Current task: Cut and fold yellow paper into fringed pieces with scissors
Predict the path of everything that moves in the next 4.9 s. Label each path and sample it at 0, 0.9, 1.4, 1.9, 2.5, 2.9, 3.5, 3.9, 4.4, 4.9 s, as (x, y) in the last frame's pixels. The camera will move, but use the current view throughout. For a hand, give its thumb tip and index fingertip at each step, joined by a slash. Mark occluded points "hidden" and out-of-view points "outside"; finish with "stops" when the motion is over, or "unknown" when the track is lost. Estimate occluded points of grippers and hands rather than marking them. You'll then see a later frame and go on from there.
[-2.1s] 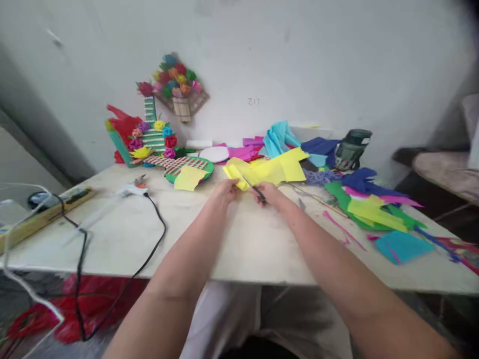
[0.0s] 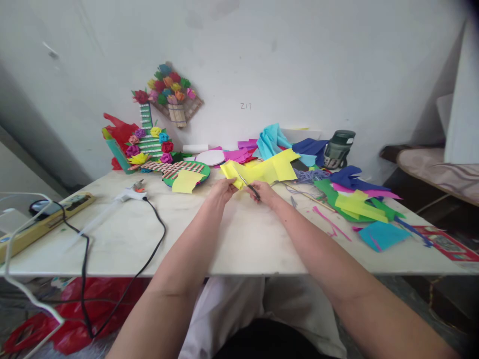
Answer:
black-handled scissors: (251, 188) (250, 190) (251, 188) (253, 189) (247, 182) (239, 180) stops
left hand: (236, 180)/(236, 174) (235, 181)/(235, 175) (236, 180)/(236, 174) (236, 179)/(235, 174) (231, 173)/(231, 167) (224, 173)/(222, 162) (228, 174)/(229, 169) stops
right hand: (243, 189)/(248, 190) (244, 191)/(255, 185) (246, 188)/(250, 184) (246, 190)/(251, 173) (242, 182)/(245, 186) (236, 177)/(237, 183) (237, 181)/(241, 185) stops

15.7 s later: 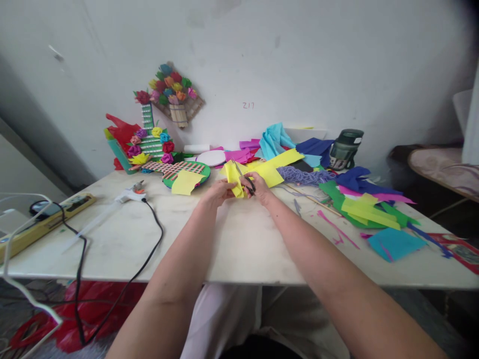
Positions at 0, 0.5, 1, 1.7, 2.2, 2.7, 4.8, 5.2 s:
black-handled scissors: (247, 182) (247, 181) (246, 181) (255, 177) (256, 188) hidden hidden hidden
small folded yellow paper piece: hidden (235, 180) (234, 180) (214, 170) (223, 174) (238, 178) stops
left hand: (239, 183)/(240, 181) (240, 184)/(241, 183) (240, 185)/(241, 183) (221, 176)/(221, 172) (228, 179)/(226, 176) (240, 183)/(238, 179) unknown
right hand: (240, 178)/(244, 176) (242, 176)/(245, 178) (240, 177)/(246, 175) (251, 181)/(257, 177) (259, 188)/(261, 183) (242, 179)/(244, 186) (242, 180)/(248, 185) (246, 178)/(251, 183)

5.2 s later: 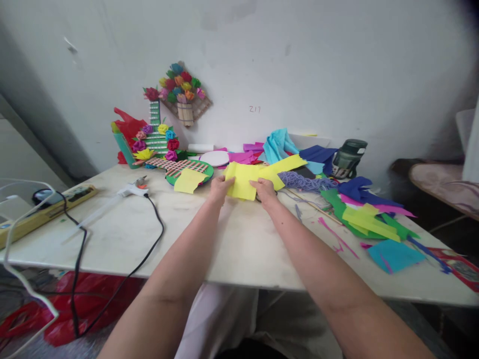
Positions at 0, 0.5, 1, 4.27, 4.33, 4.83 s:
large yellow paper sheet: (266, 173) (266, 173) (266, 173) (262, 176) (262, 176) (258, 177)
small folded yellow paper piece: (242, 182) (242, 179) (243, 178) (186, 180) stops
left hand: (237, 178)/(234, 179) (235, 175)/(232, 179) (238, 176)/(234, 178) (231, 192)/(232, 184) (231, 192)/(231, 185) (226, 186)/(227, 180)
right hand: (250, 181)/(254, 186) (249, 179)/(256, 185) (251, 177)/(262, 185) (273, 178)/(273, 180) (273, 178)/(272, 180) (266, 179)/(267, 182)

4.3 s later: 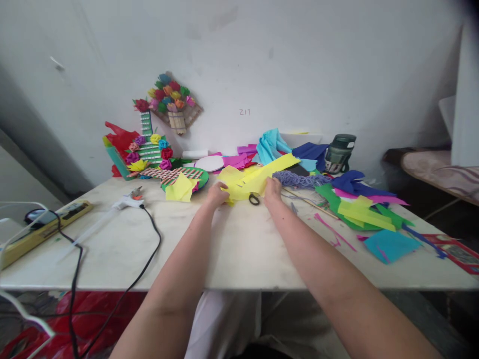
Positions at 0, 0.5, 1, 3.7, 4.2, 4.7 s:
right hand: (267, 178)/(267, 181) (260, 180)/(262, 183) (255, 183)/(254, 187) (262, 193)/(260, 187) (277, 187)/(278, 182) (277, 186)/(273, 175)

